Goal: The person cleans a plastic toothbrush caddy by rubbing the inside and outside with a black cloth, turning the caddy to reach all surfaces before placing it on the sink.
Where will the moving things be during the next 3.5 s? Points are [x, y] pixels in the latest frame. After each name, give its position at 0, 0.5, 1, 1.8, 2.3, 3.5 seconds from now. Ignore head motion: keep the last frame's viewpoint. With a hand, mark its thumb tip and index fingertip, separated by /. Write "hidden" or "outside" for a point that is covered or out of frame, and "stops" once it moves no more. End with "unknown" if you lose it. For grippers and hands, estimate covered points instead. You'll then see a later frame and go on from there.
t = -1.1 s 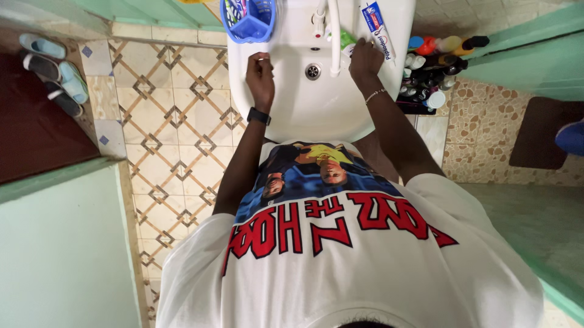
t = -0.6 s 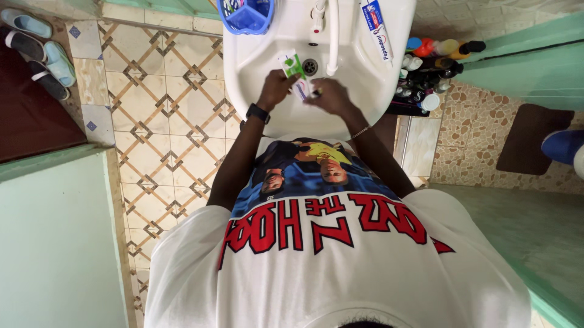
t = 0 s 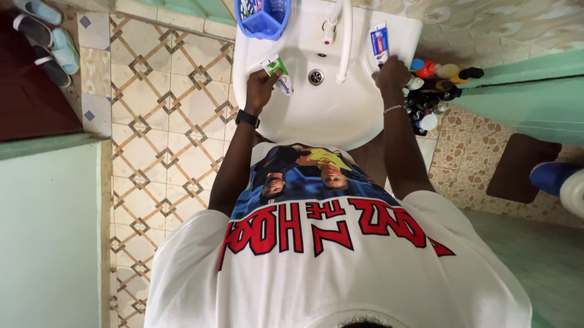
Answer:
green and white toothpaste tube: [277, 75] [262, 59] [260, 6] hidden hidden outside
blue and white Pepsodent toothpaste tube: [380, 45] [323, 107] [299, 2] outside outside outside
black cloth: [381, 67] hidden hidden outside outside [287, 43]
left hand: [280, 72]/[282, 76] [259, 60]/[264, 60] [255, 12]/[260, 14] outside outside [254, 10]/[255, 14]
right hand: [375, 72]/[393, 60] [306, 115]/[313, 107] outside outside outside [286, 15]/[285, 22]

